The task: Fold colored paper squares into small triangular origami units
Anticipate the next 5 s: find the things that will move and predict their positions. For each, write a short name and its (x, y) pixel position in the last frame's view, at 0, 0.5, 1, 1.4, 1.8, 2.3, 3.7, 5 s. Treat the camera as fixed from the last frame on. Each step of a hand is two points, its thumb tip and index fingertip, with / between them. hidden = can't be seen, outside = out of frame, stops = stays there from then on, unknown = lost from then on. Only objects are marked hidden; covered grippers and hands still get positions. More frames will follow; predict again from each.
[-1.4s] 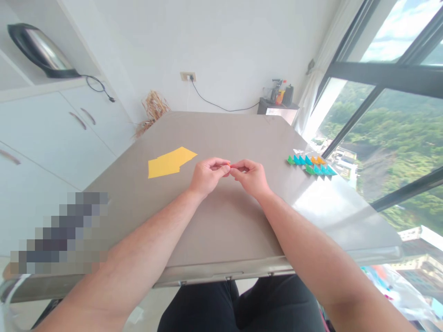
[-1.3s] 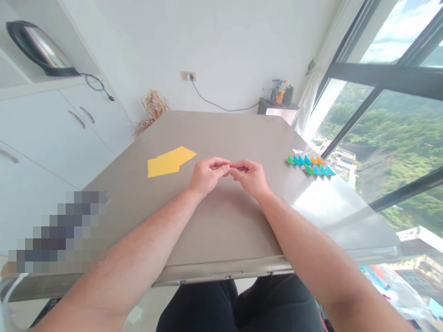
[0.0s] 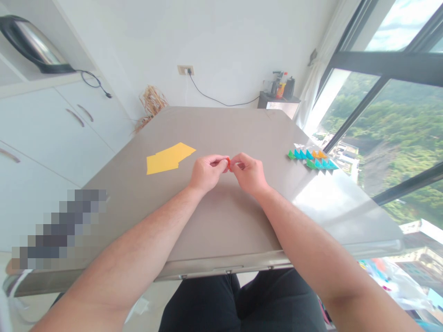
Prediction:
small orange origami paper: (229, 163) (227, 161) (225, 161) (225, 159) (224, 158) (224, 156) (223, 156) (226, 162)
left hand: (227, 162)/(230, 160) (227, 158)/(225, 158) (226, 160)/(222, 160) (224, 160)/(220, 156) (223, 160)/(220, 154) (224, 159)/(219, 155) (223, 158)/(218, 152) (227, 161)/(228, 157)
right hand: (234, 166)/(230, 167) (229, 165)/(227, 163) (230, 166)/(224, 164) (228, 165)/(225, 163) (228, 167)/(223, 161) (225, 168)/(221, 162) (229, 168)/(221, 161) (231, 166)/(229, 170)

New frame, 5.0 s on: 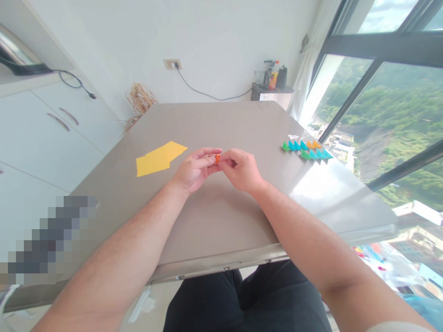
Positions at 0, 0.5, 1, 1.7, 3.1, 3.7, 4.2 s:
small orange origami paper: (217, 159) (218, 170) (221, 169) (221, 162) (219, 166) (223, 163) (225, 158)
left hand: (218, 158)/(219, 153) (220, 169)/(215, 171) (225, 166)/(218, 168) (223, 160)/(217, 162) (219, 161)/(218, 162) (219, 161)/(220, 162) (221, 156)/(224, 154)
right hand: (222, 162)/(221, 167) (217, 172)/(220, 171) (218, 169)/(224, 169) (218, 162)/(224, 163) (218, 165)/(223, 159) (219, 168)/(224, 172) (219, 164)/(224, 171)

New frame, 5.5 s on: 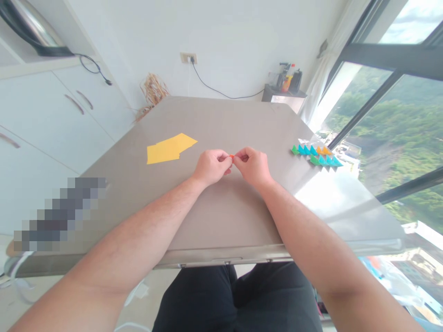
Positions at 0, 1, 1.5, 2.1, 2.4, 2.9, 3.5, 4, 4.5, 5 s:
small orange origami paper: (232, 158) (233, 161) (232, 159) (231, 159) (231, 159) (229, 156) (226, 154) stops
right hand: (236, 159)/(236, 162) (239, 162)/(239, 166) (236, 161)/(236, 164) (236, 162)/(236, 167) (236, 163)/(233, 163) (236, 162)/(230, 160) (234, 162)/(230, 160) (234, 163)/(228, 160) stops

